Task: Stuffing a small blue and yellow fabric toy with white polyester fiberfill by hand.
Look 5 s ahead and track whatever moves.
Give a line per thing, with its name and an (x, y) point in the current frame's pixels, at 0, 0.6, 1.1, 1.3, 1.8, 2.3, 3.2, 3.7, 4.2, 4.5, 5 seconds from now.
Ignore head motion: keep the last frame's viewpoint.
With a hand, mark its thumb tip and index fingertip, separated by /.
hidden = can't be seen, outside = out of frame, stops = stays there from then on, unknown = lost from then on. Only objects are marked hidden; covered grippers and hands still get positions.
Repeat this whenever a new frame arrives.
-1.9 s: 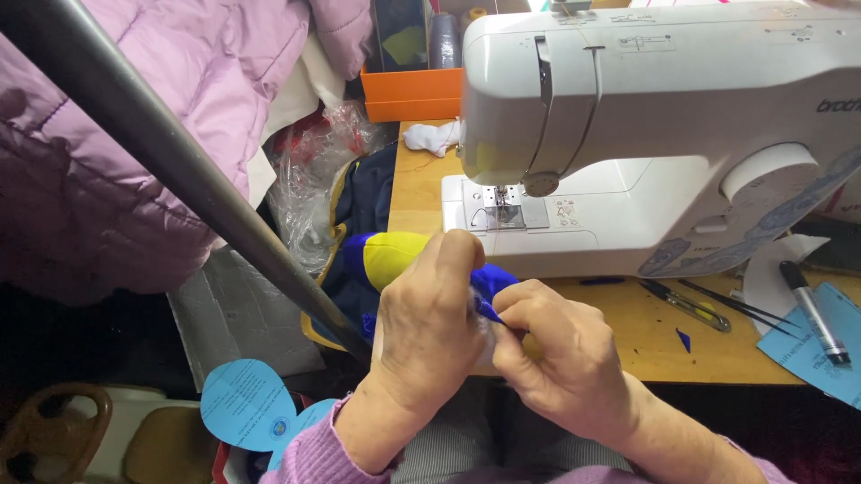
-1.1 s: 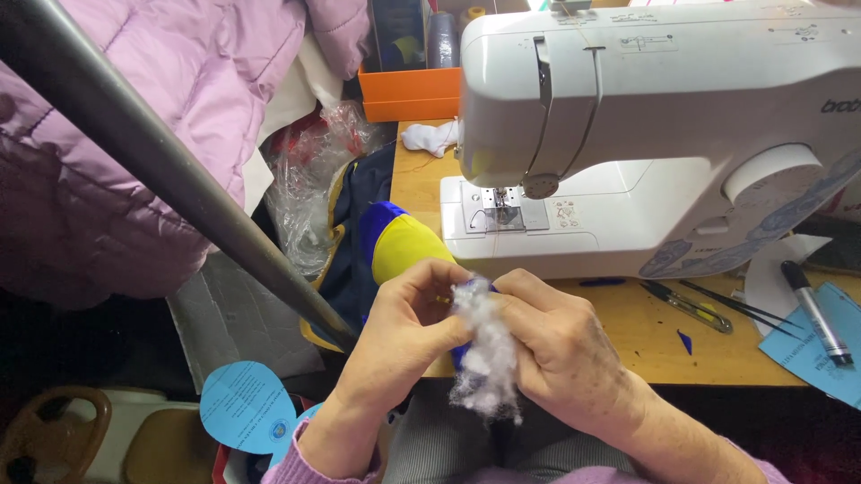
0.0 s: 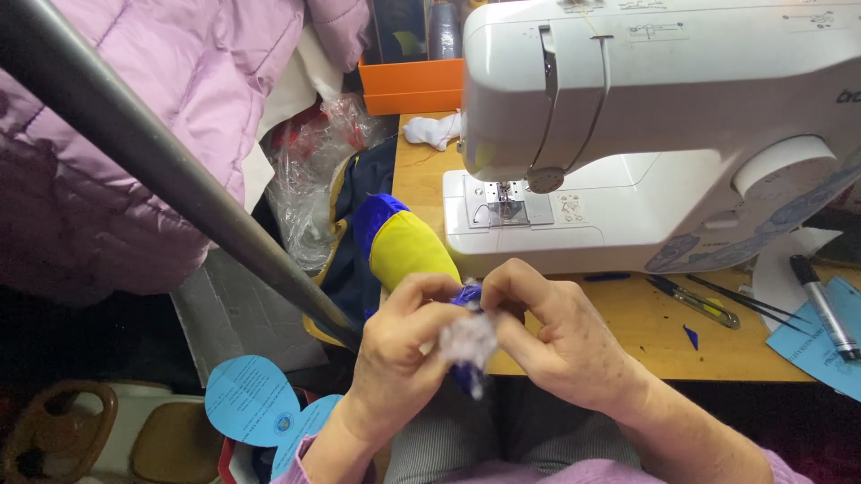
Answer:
blue and yellow fabric toy: (417, 258) (417, 260) (403, 250) (421, 264) (495, 311) (498, 312) (477, 346) (485, 321) (475, 344) (473, 353) (490, 357)
white fiberfill clump: (467, 343) (468, 309) (471, 323) (483, 324) (494, 269) (509, 271) (488, 309) (490, 289) (495, 298) (499, 303) (502, 297)
left hand: (468, 335)/(473, 322) (461, 315)/(438, 293) (470, 311)/(455, 317) (471, 353)/(467, 337) (484, 261)/(452, 247) (505, 277)/(499, 275) (465, 357)/(479, 337) (478, 312)/(489, 283) (462, 320)/(490, 309) (469, 319)/(492, 306) (493, 326)/(467, 303)
right hand: (502, 317)/(492, 314) (500, 303)/(488, 303) (491, 311)/(487, 323) (508, 301)/(501, 303) (486, 332)/(498, 234) (486, 321)/(494, 296) (473, 351)/(462, 305) (482, 334)/(467, 289) (482, 349)/(464, 300) (492, 347)/(470, 305) (505, 345)/(482, 311)

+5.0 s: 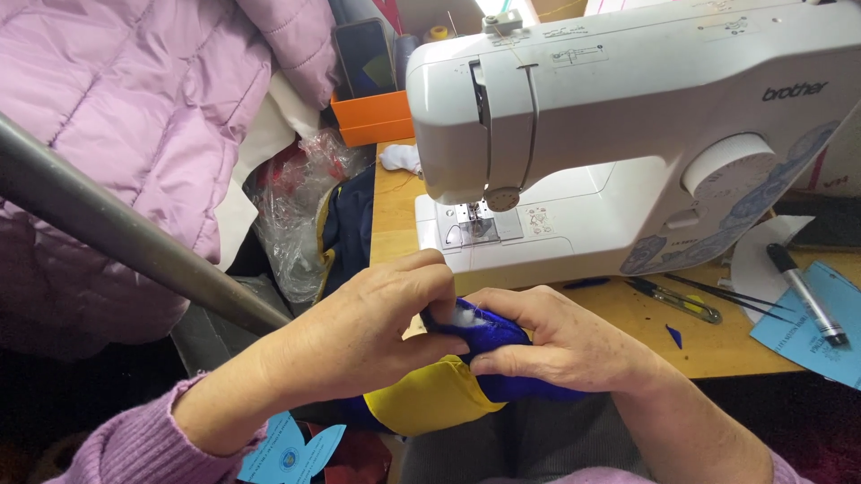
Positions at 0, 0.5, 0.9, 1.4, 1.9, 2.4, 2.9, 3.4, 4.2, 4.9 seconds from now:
blue and yellow fabric toy: (457, 378) (490, 384) (567, 345) (612, 305) (615, 315) (519, 363) (467, 410) (444, 422) (457, 426) (465, 426)
white fiberfill clump: (465, 317) (505, 316) hidden hidden hidden hidden hidden hidden hidden hidden
left hand: (460, 347)/(431, 327) (496, 353)/(510, 328) (576, 301)/(585, 276) (630, 242)/(620, 243) (610, 260)/(593, 260) (528, 311)/(497, 307) (470, 369)/(433, 362) (455, 364)/(428, 356) (444, 389)/(448, 394) (460, 388)/(441, 391)
right hand: (471, 365)/(449, 333) (503, 357)/(502, 345) (571, 320)/(560, 308) (626, 287)/(604, 246) (628, 273)/(629, 274) (545, 331)/(539, 318) (492, 364)/(498, 372) (464, 391)/(464, 369) (472, 380)/(472, 389) (472, 382)/(482, 389)

